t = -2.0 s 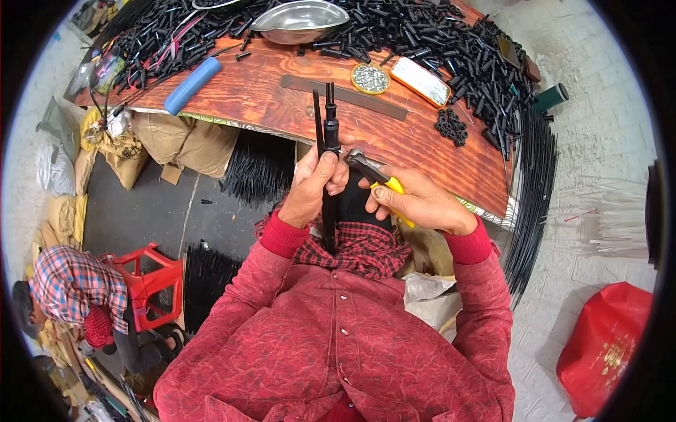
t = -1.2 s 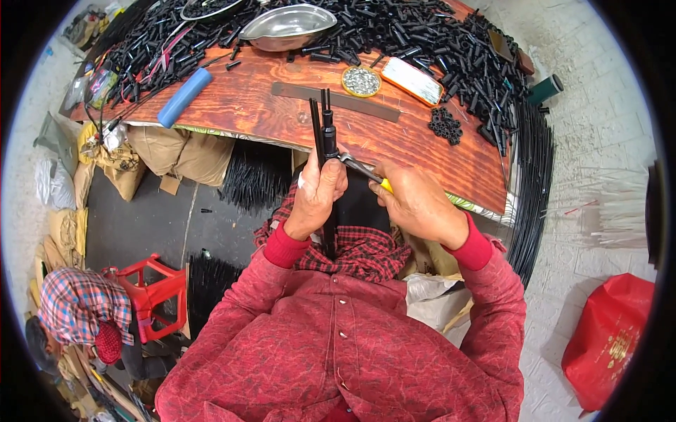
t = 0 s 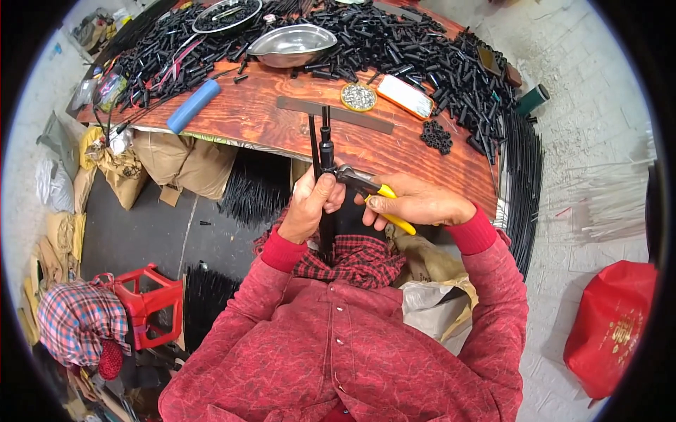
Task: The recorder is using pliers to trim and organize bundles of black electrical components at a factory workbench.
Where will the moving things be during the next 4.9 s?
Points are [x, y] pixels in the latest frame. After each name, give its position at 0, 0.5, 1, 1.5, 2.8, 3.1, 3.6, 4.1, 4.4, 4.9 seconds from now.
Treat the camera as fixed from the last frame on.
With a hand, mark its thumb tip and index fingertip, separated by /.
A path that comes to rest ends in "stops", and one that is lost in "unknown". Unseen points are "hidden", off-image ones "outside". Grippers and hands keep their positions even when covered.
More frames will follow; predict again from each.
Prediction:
yellow-handled end-cutting pliers: [378, 194] [387, 184] [360, 179] [373, 177] [371, 180] [381, 190] stops
left hand: [331, 173]/[342, 167] [340, 169]/[344, 162] [322, 158]/[330, 150] [305, 157]/[332, 156] [315, 164]/[335, 168] [308, 161]/[337, 169] [309, 162]/[338, 168] [314, 165]/[342, 168] [325, 168]/[342, 156] [342, 181]/[339, 152]
right hand: [370, 201]/[360, 205] [372, 190]/[376, 201] [354, 184]/[362, 184] [364, 188]/[365, 183] [368, 189]/[374, 183] [362, 190]/[368, 207] [360, 192]/[369, 209] unknown

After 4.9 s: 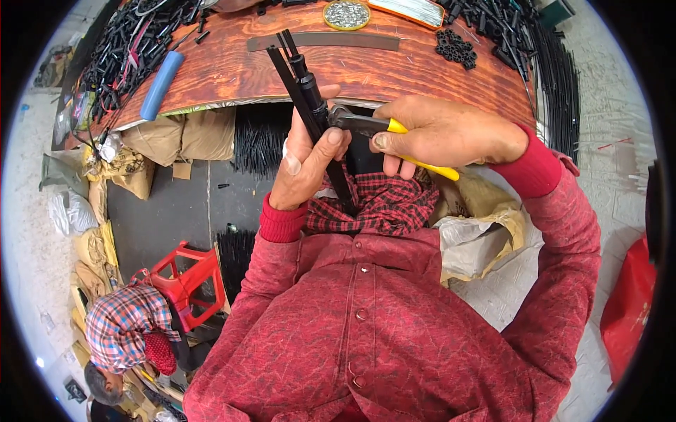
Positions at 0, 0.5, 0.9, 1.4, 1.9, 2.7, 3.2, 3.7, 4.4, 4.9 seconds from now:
yellow-handled end-cutting pliers: [393, 133] [389, 130] [386, 128] [368, 123] [390, 138] [394, 143] [374, 145] [379, 114] [384, 117] [375, 133]
bundle of black umbrella ribs: [319, 126] [319, 124] [318, 124] [317, 122] [314, 127] [318, 127] [311, 132] [310, 111] [315, 117] [317, 126]
left hand: [340, 128]/[330, 90] [345, 130]/[334, 94] [343, 129]/[335, 98] [339, 133]/[336, 99] [335, 134]/[334, 99] [340, 135]/[336, 110] [331, 135]/[328, 113] [336, 123]/[329, 101] [326, 120]/[333, 92] [325, 131]/[330, 88]
right hand: [377, 143]/[383, 153] [378, 141]/[385, 142] [376, 140]/[383, 143] [388, 130]/[392, 118] [368, 139]/[378, 144] [369, 146]/[381, 161] [354, 150]/[365, 163] [363, 130]/[379, 136] [359, 119]/[365, 134] [352, 137]/[350, 144]

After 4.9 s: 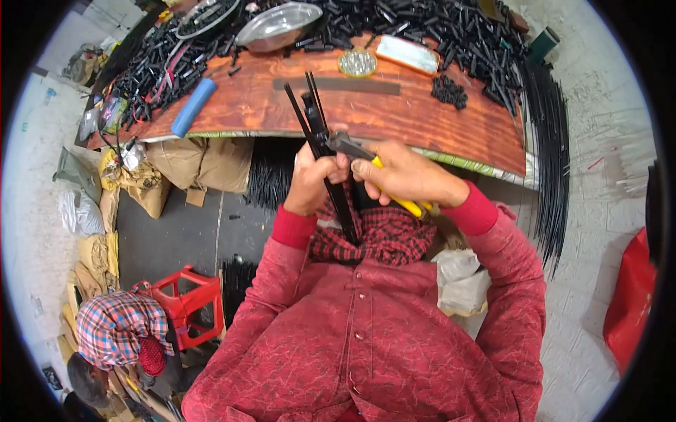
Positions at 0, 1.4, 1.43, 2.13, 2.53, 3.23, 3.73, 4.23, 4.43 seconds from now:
yellow-handled end-cutting pliers: [375, 166] [436, 130] stops
bundle of black umbrella ribs: [328, 160] [434, 200] [430, 195] [288, 156] [209, 176] [123, 281] [415, 257] [415, 238] [403, 230]
left hand: [335, 164]/[341, 129] [441, 220]/[444, 189] [437, 217]/[440, 186] [311, 160]/[313, 175] [215, 177]/[240, 187] [117, 275]/[145, 264] [339, 181]/[342, 199] [376, 221]/[375, 225] [376, 233]/[378, 235]
right hand: [357, 168]/[355, 176] [398, 185]/[397, 177] [394, 189]/[394, 181] [358, 229]/[358, 233] [366, 219]/[362, 221] [351, 246]/[342, 236] [411, 272]/[421, 240] [401, 242]/[389, 235] [383, 225]/[372, 225]

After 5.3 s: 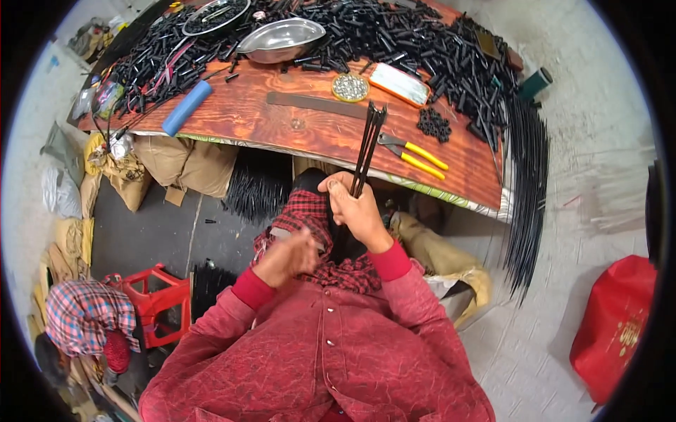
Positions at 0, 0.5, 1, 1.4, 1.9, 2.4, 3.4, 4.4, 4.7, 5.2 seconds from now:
bundle of black umbrella ribs: [357, 188] [349, 178] [342, 175] [340, 185] [355, 197] [358, 198] [352, 195] [341, 201] [338, 203] [334, 201]
left hand: [304, 226]/[312, 241] [355, 125]/[350, 101] [352, 122]/[346, 95] [342, 127]/[339, 100] [350, 140]/[345, 110] [352, 146]/[350, 116] [355, 150]/[349, 125] [338, 152]/[330, 140] [332, 158]/[324, 145] [329, 154]/[323, 140]
right hand: [331, 182]/[323, 191] [326, 185]/[319, 191] [321, 184]/[317, 186] [318, 203]/[322, 183] [366, 144]/[363, 127] [384, 115]/[387, 108] [361, 153]/[359, 157] [356, 164]/[358, 164] [355, 165]/[355, 167] [354, 160]/[349, 160]

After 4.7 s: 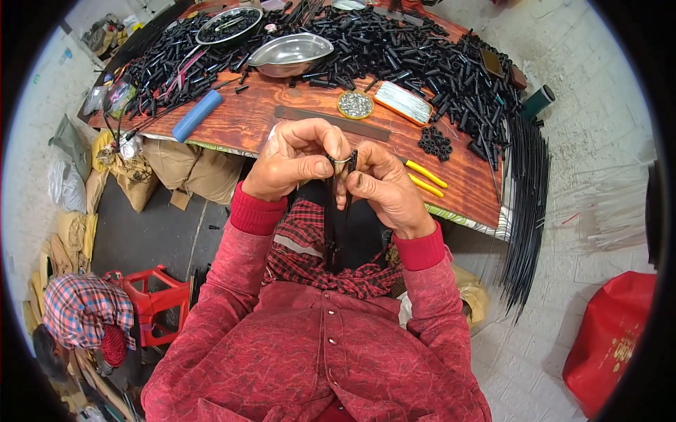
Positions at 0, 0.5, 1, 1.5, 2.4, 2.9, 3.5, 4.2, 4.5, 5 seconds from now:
bundle of black umbrella ribs: [337, 209] [333, 207] [338, 206] [335, 205] [333, 205] [342, 192] [369, 182] [378, 174] [387, 174] [398, 173]
left hand: [332, 167]/[326, 154] [330, 163]/[325, 150] [339, 159]/[332, 139] [345, 159]/[335, 136] [336, 171]/[339, 152] [333, 164]/[335, 148] [350, 144]/[354, 128] [336, 84]/[344, 78] [338, 85]/[342, 77] [341, 78]/[348, 68]
right hand: [354, 175]/[355, 177] [353, 170]/[350, 169] [348, 172]/[356, 168] [339, 176]/[345, 165] [334, 190]/[331, 175] [332, 180]/[330, 166] [354, 160]/[351, 152] [385, 157]/[380, 151] [393, 154]/[389, 151] [398, 156]/[396, 156]

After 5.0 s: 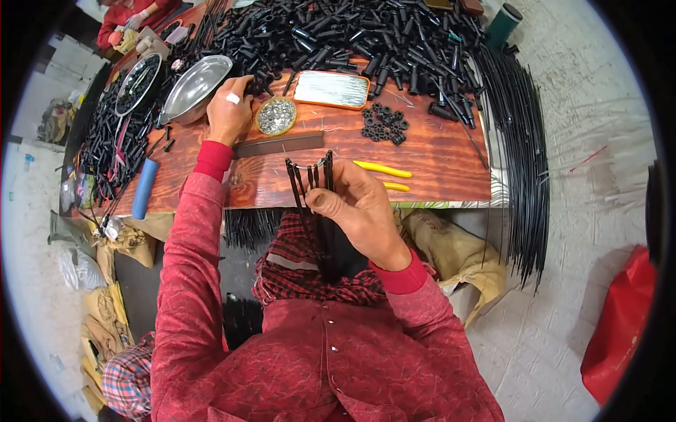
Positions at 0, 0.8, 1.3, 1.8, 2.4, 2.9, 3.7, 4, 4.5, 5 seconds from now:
bundle of black umbrella ribs: [319, 213] [344, 229] [312, 248] [283, 264] [279, 249] [279, 252] [271, 261] [268, 262] [272, 264] [271, 273]
black plastic notched cap: hidden hidden [295, 146] [254, 176] [257, 171] [255, 183] [249, 194] [249, 200] [264, 191] [264, 205]
left hand: [253, 92]/[255, 78] [356, 130]/[360, 116] [271, 140]/[303, 121] [230, 166]/[263, 153] [239, 157]/[262, 151] [242, 168]/[255, 166] [243, 179]/[248, 189] [228, 192]/[245, 189] [247, 224]/[251, 186] [246, 232]/[247, 200]
right hand: [311, 194]/[313, 189] [343, 193]/[336, 185] [311, 215]/[306, 201] [274, 233]/[277, 216] [270, 215]/[275, 200] [269, 218]/[274, 201] [265, 231]/[264, 214] [264, 232]/[266, 218] [273, 226]/[270, 208] [270, 238]/[271, 222]

